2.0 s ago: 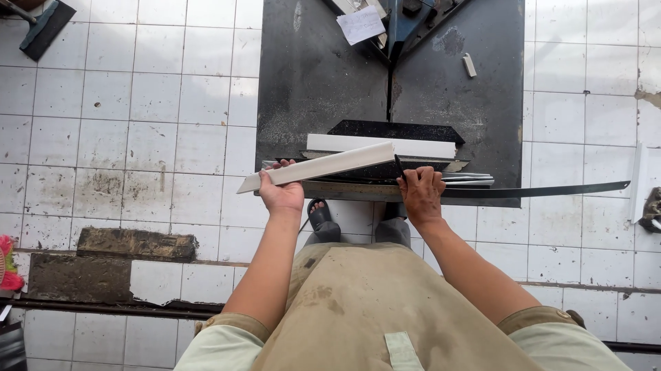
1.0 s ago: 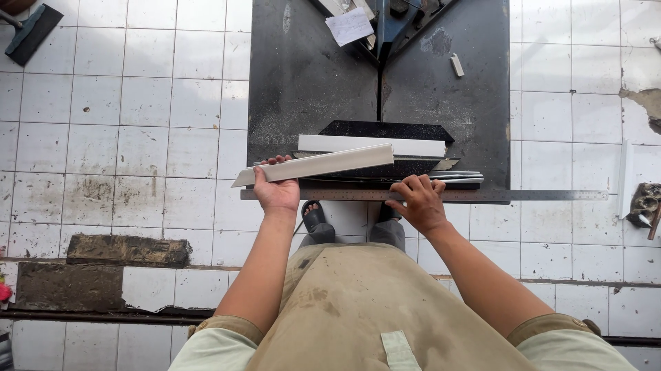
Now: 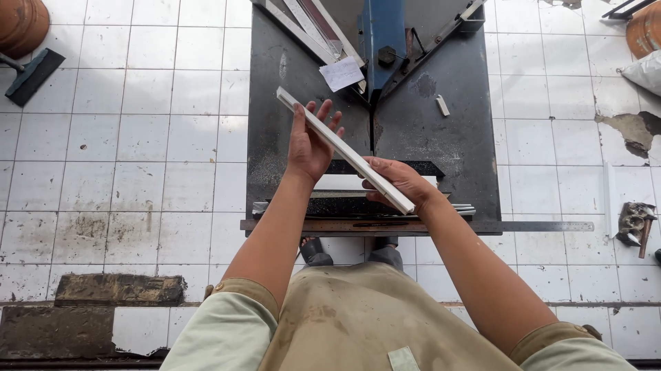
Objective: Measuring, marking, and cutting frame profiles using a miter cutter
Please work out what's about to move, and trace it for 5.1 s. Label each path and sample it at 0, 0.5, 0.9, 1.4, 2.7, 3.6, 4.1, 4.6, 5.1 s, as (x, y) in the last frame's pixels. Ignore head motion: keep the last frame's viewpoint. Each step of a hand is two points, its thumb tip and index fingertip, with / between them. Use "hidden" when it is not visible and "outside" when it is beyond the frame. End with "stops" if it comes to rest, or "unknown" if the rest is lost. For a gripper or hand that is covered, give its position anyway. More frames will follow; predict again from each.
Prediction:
white mitered frame profile: (345, 150) (409, 120) (422, 98) (426, 80) (417, 80) (416, 79) (414, 50) (416, 69) (417, 74)
small white triangular offcut: hidden hidden hidden hidden hidden hidden (370, 92) (370, 92) (350, 106)
left hand: (297, 102)/(313, 106) (370, 170)/(362, 163) (357, 134)/(353, 131) (398, 117)/(391, 114) (349, 132)/(321, 102) (348, 132)/(320, 101) (349, 100)/(320, 71) (349, 124)/(320, 92) (345, 132)/(343, 121)
right hand: (370, 161)/(358, 161) (395, 142)/(396, 136) (411, 117)/(415, 117) (417, 107)/(415, 101) (398, 105)/(411, 85) (395, 106)/(409, 85) (395, 74)/(408, 55) (396, 95)/(409, 75) (395, 102)/(408, 81)

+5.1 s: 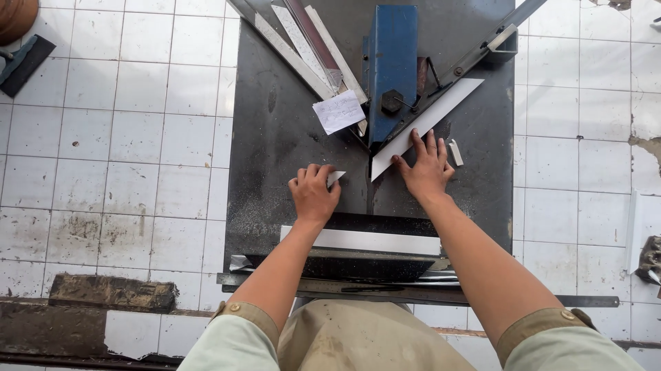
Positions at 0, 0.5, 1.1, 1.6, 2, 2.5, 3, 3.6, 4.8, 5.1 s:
white mitered frame profile: (424, 127) (426, 135) (428, 139) (427, 132) (427, 129) (426, 131) (425, 130) (426, 108) (428, 136) (427, 138)
small white triangular offcut: (336, 177) (295, 163) stops
left hand: (335, 185)/(333, 172) (321, 185)/(285, 151) (322, 184)/(284, 151) (322, 184)/(285, 151) (322, 185)/(284, 151) (322, 184)/(284, 151) (321, 183)/(283, 151) (320, 162)/(283, 130) (322, 180)/(286, 147) (324, 179)/(286, 147)
right hand: (395, 157)/(413, 132) (398, 156)/(400, 144) (397, 161)/(420, 155) (408, 150)/(422, 143) (401, 158)/(415, 134) (397, 160)/(412, 137) (394, 160)/(412, 138) (395, 139)/(412, 115) (395, 151)/(406, 142) (401, 150)/(412, 145)

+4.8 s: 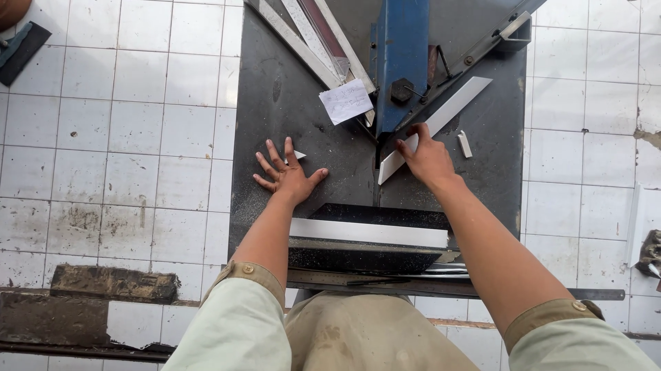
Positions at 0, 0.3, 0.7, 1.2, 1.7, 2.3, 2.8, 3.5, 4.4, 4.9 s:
white mitered frame profile: (434, 128) (434, 130) (436, 116) (433, 117) (431, 117) (432, 97) (433, 92) (433, 120) (435, 121) (436, 113)
right hand: (400, 142)/(411, 134) (406, 142)/(418, 136) (411, 139)/(431, 119) (403, 146)/(419, 123) (400, 146)/(417, 123) (400, 124)/(417, 104) (400, 122)/(417, 101) (403, 145)/(411, 124) (401, 139)/(428, 132) (409, 143)/(422, 120)

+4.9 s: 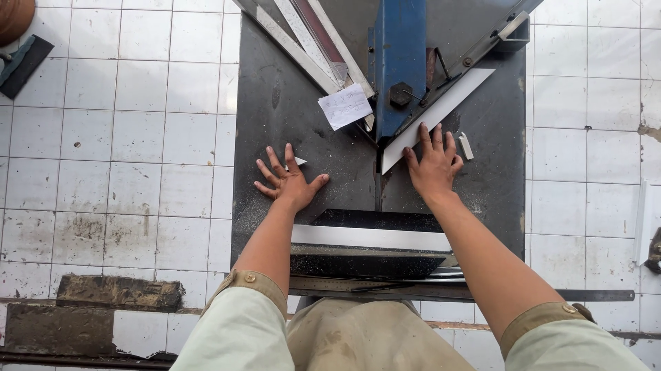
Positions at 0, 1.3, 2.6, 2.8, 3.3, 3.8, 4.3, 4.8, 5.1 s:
white mitered frame profile: (436, 118) (433, 119) (429, 88) (429, 107) (430, 118) (429, 118) (431, 117) (430, 89) (430, 107)
left hand: (327, 178)/(288, 145) (325, 176)/(286, 143) (323, 145)/(284, 112) (324, 161)/(286, 129) (324, 173)/(285, 141) (324, 174)/(286, 141) (324, 172)/(286, 140) (323, 145)/(284, 113) (324, 162)/(285, 129)
right hand: (409, 149)/(422, 125) (403, 151)/(419, 127) (399, 120)/(415, 97) (400, 138)/(415, 115) (400, 149)/(416, 126) (400, 148)/(415, 125) (400, 148)/(416, 125) (400, 120)/(415, 97) (401, 139)/(416, 115)

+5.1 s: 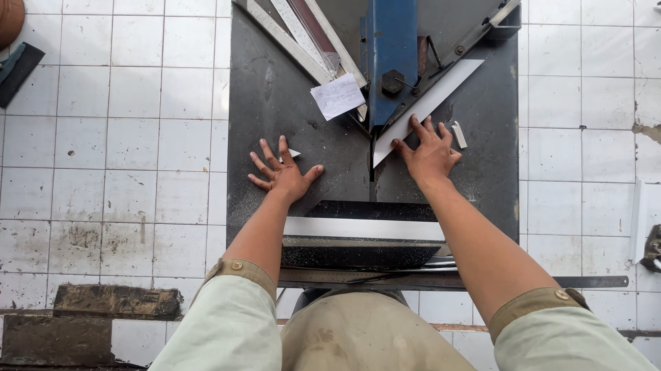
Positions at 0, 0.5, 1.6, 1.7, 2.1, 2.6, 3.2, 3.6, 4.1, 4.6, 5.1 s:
white mitered frame profile: (427, 110) (425, 117) (425, 97) (427, 100) (427, 104) (431, 90) (421, 95) stops
metal sliding stop block: (505, 19) (505, 19) (505, 19) (505, 19) (505, 19) (505, 19) (505, 19) (507, 2) (489, 16) (490, 14) (492, 12)
left hand: (322, 168)/(282, 137) (322, 176)/(282, 145) (318, 157)/(279, 126) (320, 156)/(280, 124) (320, 165)/(285, 130) (412, 136)/(420, 126) (465, 93)/(460, 71) (471, 91)/(462, 71) stops
right hand: (398, 143)/(413, 119) (398, 149)/(412, 125) (395, 128)/(410, 106) (398, 128)/(412, 107) (397, 136)/(412, 113) (403, 146)/(407, 115) (418, 137)/(429, 146) (511, 3)/outside (470, 10)/(470, 9) (479, 5)/(472, 1) outside

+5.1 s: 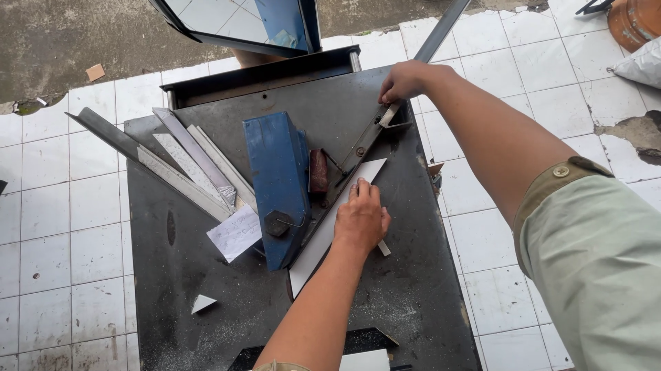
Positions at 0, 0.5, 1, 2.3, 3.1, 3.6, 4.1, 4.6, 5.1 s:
white mitered frame profile: (332, 225) (330, 226) (331, 226) (335, 226) (334, 224) (336, 224) (326, 241) (318, 242) (319, 215)
metal sliding stop block: (395, 116) (374, 149) (375, 150) (376, 148) (376, 146) (377, 148) (362, 150) stops
left hand: (385, 210)/(371, 190) (383, 214)/(371, 193) (382, 214)/(372, 195) (384, 213)/(372, 195) (383, 213)/(372, 196) (383, 210)/(374, 197) (256, 308)/(257, 301) (196, 329)/(141, 317) (199, 302)/(142, 290)
right hand: (386, 99)/(381, 103) (361, 125)/(356, 123) (355, 142)/(359, 146) (341, 126)/(372, 120) (364, 136)/(381, 128) (369, 116)/(376, 108) (316, 279)/(321, 250) (299, 283)/(307, 252) (299, 256)/(308, 224)

